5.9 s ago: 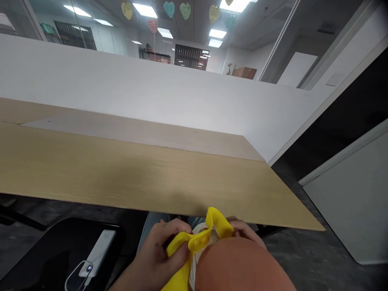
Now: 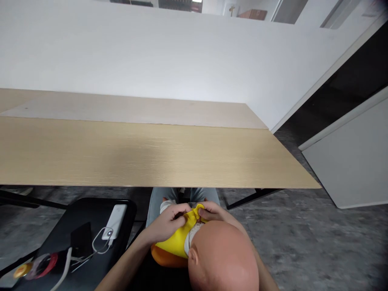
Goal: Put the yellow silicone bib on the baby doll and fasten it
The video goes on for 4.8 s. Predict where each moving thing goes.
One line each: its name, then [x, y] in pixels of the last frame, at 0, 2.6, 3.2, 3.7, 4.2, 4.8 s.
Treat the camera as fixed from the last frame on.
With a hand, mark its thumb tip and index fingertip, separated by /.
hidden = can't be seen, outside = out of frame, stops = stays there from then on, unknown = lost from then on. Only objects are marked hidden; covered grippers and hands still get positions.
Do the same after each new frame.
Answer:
yellow silicone bib with orange pocket: [175, 240] [195, 169] [193, 145] [193, 148] stops
baby doll in white pajamas: [191, 244] [194, 171] [194, 155] [194, 154] stops
left hand: [183, 220]/[192, 221] [179, 138]/[182, 141] [187, 128]/[184, 131] unknown
right hand: [199, 209]/[201, 219] [225, 130]/[224, 137] [212, 126]/[213, 126] [208, 131]/[209, 132] [211, 122]/[210, 120] [204, 125]/[202, 126]

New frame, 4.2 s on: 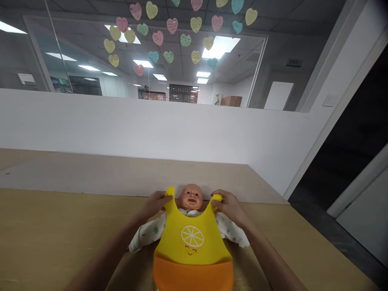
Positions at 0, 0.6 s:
right hand: [213, 202]/[211, 198] [205, 198]/[202, 199]

